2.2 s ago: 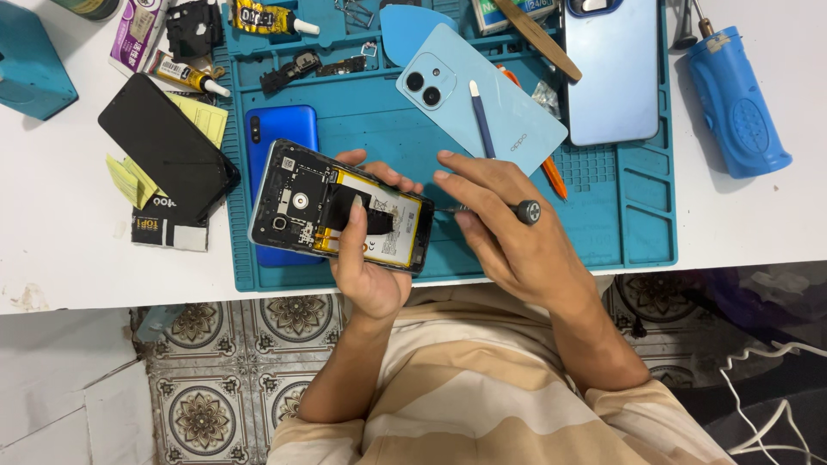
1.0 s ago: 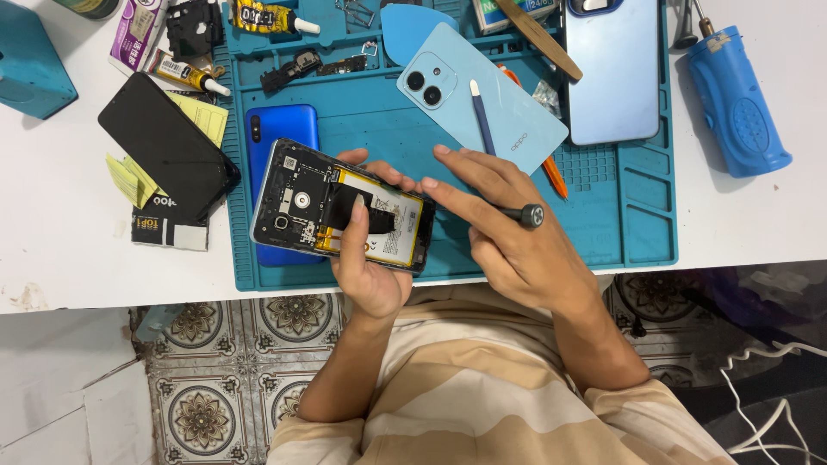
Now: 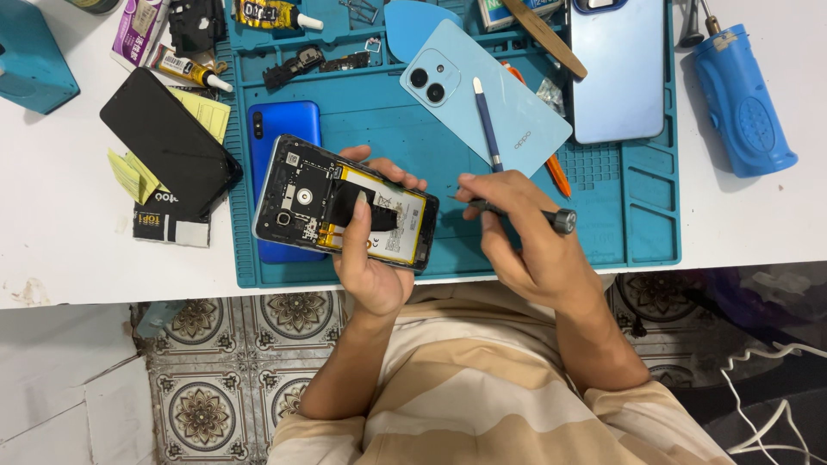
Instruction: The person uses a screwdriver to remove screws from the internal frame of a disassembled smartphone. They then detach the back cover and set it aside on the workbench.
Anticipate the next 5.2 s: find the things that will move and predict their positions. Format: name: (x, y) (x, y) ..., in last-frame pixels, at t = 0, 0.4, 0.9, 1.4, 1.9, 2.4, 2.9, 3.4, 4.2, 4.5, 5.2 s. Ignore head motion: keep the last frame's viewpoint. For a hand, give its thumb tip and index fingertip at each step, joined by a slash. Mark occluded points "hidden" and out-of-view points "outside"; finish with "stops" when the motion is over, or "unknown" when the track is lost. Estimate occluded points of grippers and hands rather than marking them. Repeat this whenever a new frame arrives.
opened smartphone with exposed battery: (346, 204) (345, 205) (337, 228) (334, 248) (342, 260) (326, 260) (340, 266) (354, 270) (379, 242) (388, 244) (394, 247)
gray precision screwdriver: (514, 213) (509, 215) (499, 221) (500, 230) (497, 236) (470, 234) (478, 236) (517, 239) (624, 237) (620, 259) (619, 263)
dark blue craft knife: (487, 125) (487, 125) (487, 125) (487, 125) (487, 125) (487, 125) (487, 125) (487, 125) (504, 224) (512, 243) (517, 253)
left hand: (360, 202)/(360, 148) (361, 205)/(361, 150) (322, 270)/(354, 182) (314, 310)/(359, 201) (331, 321)/(369, 209) (327, 316)/(359, 207) (342, 317)/(366, 208) (361, 304)/(365, 208) (401, 239)/(380, 181) (423, 240)/(383, 183) (434, 243)/(397, 189)
right hand: (485, 216)/(465, 179) (460, 224)/(441, 199) (447, 237)/(446, 214) (442, 238)/(441, 223) (447, 247)/(449, 230) (430, 249)/(435, 233) (437, 248)/(450, 239) (458, 256)/(464, 240) (560, 254)/(564, 233) (556, 275)/(558, 259) (560, 280)/(561, 270)

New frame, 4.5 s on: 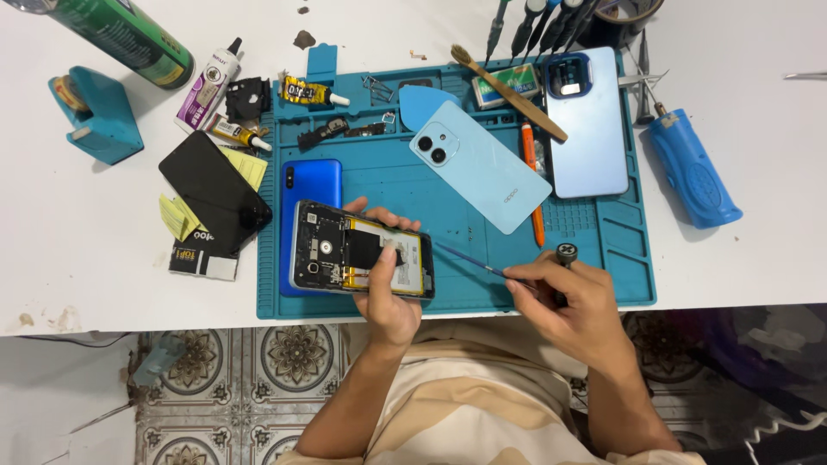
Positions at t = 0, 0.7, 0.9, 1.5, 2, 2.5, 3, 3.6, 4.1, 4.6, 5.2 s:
opened smartphone with exposed battery: (362, 252) (367, 255) (374, 255) (365, 255) (351, 246) (350, 248) (360, 255) (382, 257) (430, 281) (446, 285) (446, 288)
gray precision screwdriver: (561, 273) (562, 277) (558, 275) (494, 290) (577, 229) (551, 249) (495, 263) (496, 266) (528, 266) (535, 255) (526, 257)
dark blue craft knife: (473, 261) (479, 272) (475, 273) (439, 259) (532, 192) (524, 194) stops
left hand: (391, 248)/(361, 203) (400, 252)/(372, 208) (411, 254)/(382, 209) (408, 253)/(361, 212) (369, 250)/(342, 193) (354, 247)/(341, 189) (333, 253)/(366, 194) (335, 261)/(394, 200) (387, 262)/(411, 196) (413, 266)/(441, 205) (426, 268)/(443, 206)
right hand: (509, 288)/(510, 273) (514, 294)/(514, 285) (510, 300)/(511, 288) (455, 301)/(457, 277) (530, 227)/(548, 193) (508, 228)/(502, 202) (457, 270)/(446, 252) (480, 281)/(449, 260) (503, 266)/(521, 240) (509, 246)/(519, 241) (519, 246)/(508, 219)

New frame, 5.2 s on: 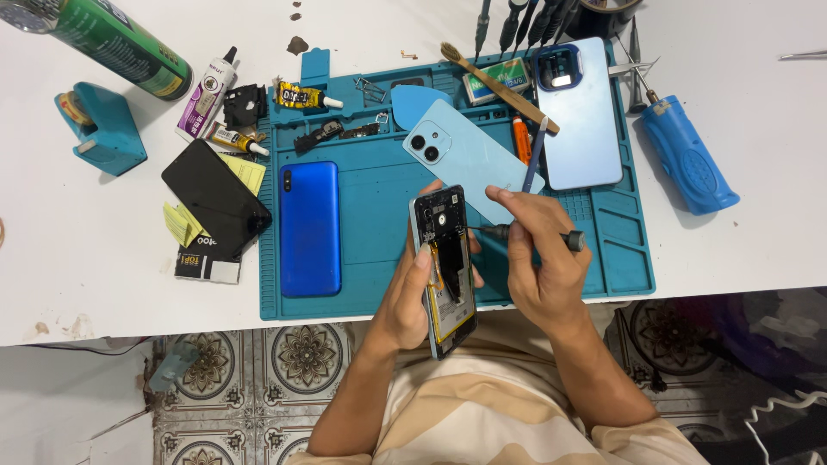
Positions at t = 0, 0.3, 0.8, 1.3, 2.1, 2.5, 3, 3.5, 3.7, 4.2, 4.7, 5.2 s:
opened smartphone with exposed battery: (443, 269) (443, 270) (438, 270) (437, 273) (387, 266) stops
gray precision screwdriver: (523, 234) (529, 235) (524, 235) (506, 209) (565, 263) (548, 268) (539, 227) (541, 217) (533, 218) (526, 264) (491, 240) (552, 245)
left hand: (422, 248)/(439, 188) (421, 249)/(438, 187) (417, 251)/(435, 190) (412, 259)/(428, 191) (336, 254)/(357, 185) stops
right hand: (516, 224)/(503, 196) (508, 221)/(498, 185) (496, 225)/(499, 188) (478, 204)/(563, 169) (617, 282)/(545, 280) (500, 247)/(542, 286) (536, 244)/(529, 201) (536, 234)/(564, 182) (537, 231)/(532, 197) (521, 275)/(525, 253) (483, 251)/(480, 233) (569, 248)/(537, 269)

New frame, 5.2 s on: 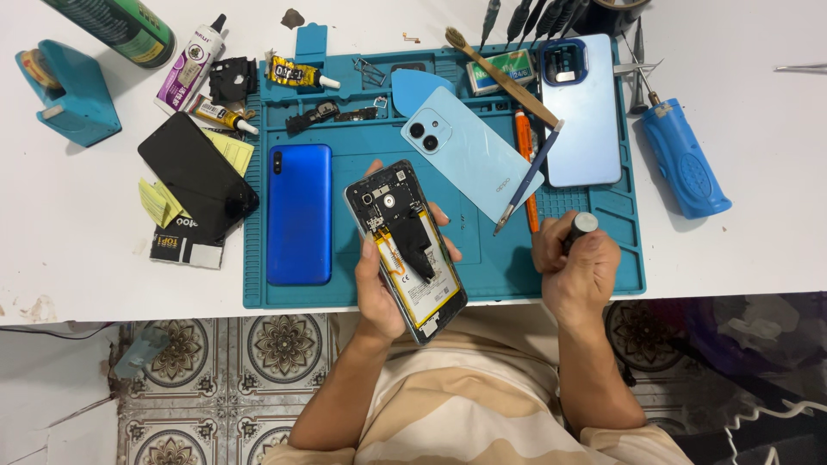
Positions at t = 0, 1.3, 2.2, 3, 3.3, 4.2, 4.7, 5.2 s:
opened smartphone with exposed battery: (406, 251) (412, 254) (428, 263) (440, 267) (450, 271) (446, 274) stops
gray precision screwdriver: (576, 234) (545, 237) (519, 244) (524, 228) (527, 234) (530, 251) (525, 240) (520, 238)
left hand: (360, 235)/(379, 165) (373, 239)/(389, 168) (407, 254)/(419, 176) (427, 257)/(438, 178) (445, 255)/(451, 181) (433, 256)/(451, 186) (438, 253)/(451, 184) (434, 251)/(444, 182)
right hand: (598, 237)/(556, 258) (524, 243)/(534, 227) (513, 238)/(519, 228) (517, 233)/(528, 216) (520, 244)/(529, 221) (515, 258)/(519, 239) (518, 254)/(523, 227) (514, 246)/(522, 226)

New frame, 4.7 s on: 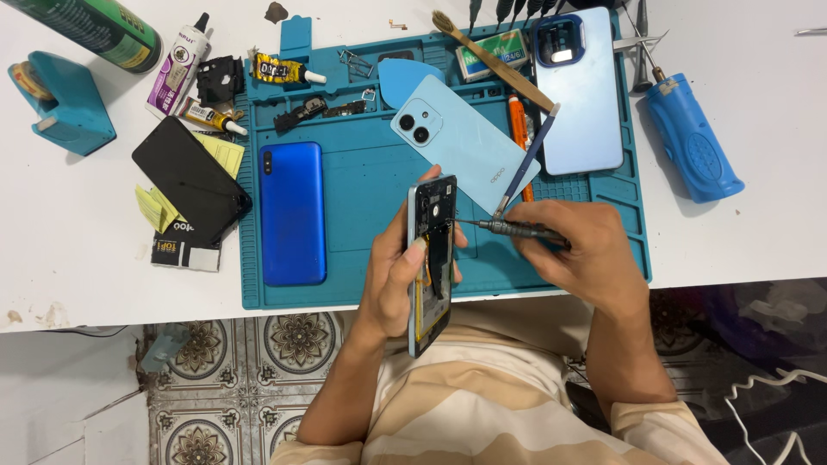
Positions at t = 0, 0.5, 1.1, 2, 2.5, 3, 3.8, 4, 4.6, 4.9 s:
opened smartphone with exposed battery: (432, 264) (428, 261) (427, 264) (437, 266) (439, 267) (399, 265) (377, 265) (382, 256) stops
gray precision screwdriver: (516, 229) (511, 226) (513, 231) (511, 242) (512, 242) (465, 233) (432, 195) (439, 196) (438, 200) (441, 204)
left hand: (419, 246)/(436, 173) (415, 244)/(428, 171) (414, 249)/(428, 174) (418, 249)/(440, 177) (418, 240)/(442, 176) (363, 242)/(391, 174) (322, 260)/(330, 180) (333, 248)/(359, 184) (336, 245)/(389, 200) (336, 245)/(384, 198)
right hand: (508, 243)/(512, 215) (505, 234)/(514, 213) (504, 243)/(514, 220) (501, 254)/(510, 234) (501, 262)/(508, 229) (452, 240)/(471, 230) (426, 223)/(415, 173) (438, 216)/(427, 167) (448, 230)/(434, 171) (445, 228)/(428, 186)

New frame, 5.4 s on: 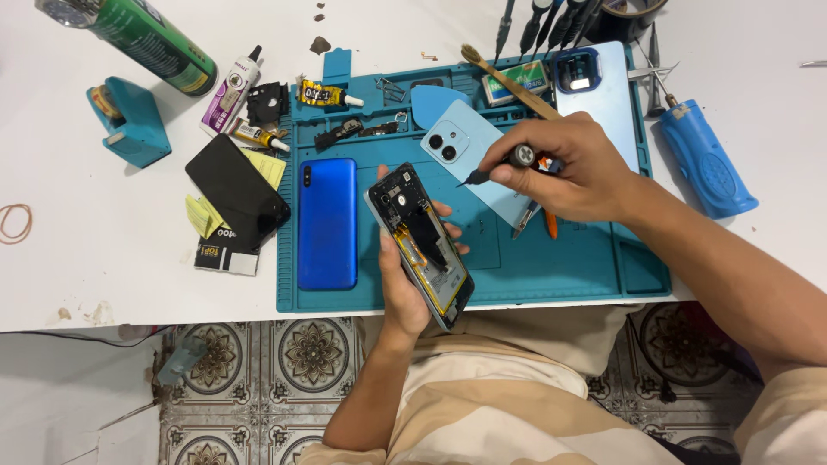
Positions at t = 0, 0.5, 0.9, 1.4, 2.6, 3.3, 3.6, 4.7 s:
opened smartphone with exposed battery: (420, 245) (421, 243) (420, 245) (424, 247) (433, 242) stops
gray precision screwdriver: (495, 168) (482, 169) (479, 170) (483, 175) (502, 176) (500, 174) (508, 186) (476, 214)
left hand: (378, 234)/(383, 177) (375, 228)/(387, 173) (373, 229)/(388, 173) (377, 225)/(398, 170) (389, 218)/(404, 166) (388, 221)/(406, 166) (391, 219)/(407, 165) (397, 226)/(411, 167)
right hand: (497, 175)/(491, 169) (495, 165)/(486, 164) (489, 167)/(484, 165) (476, 181)/(495, 172) (497, 208)/(489, 145) (501, 197)/(484, 130) (504, 195)/(496, 171) (458, 210)/(457, 194)

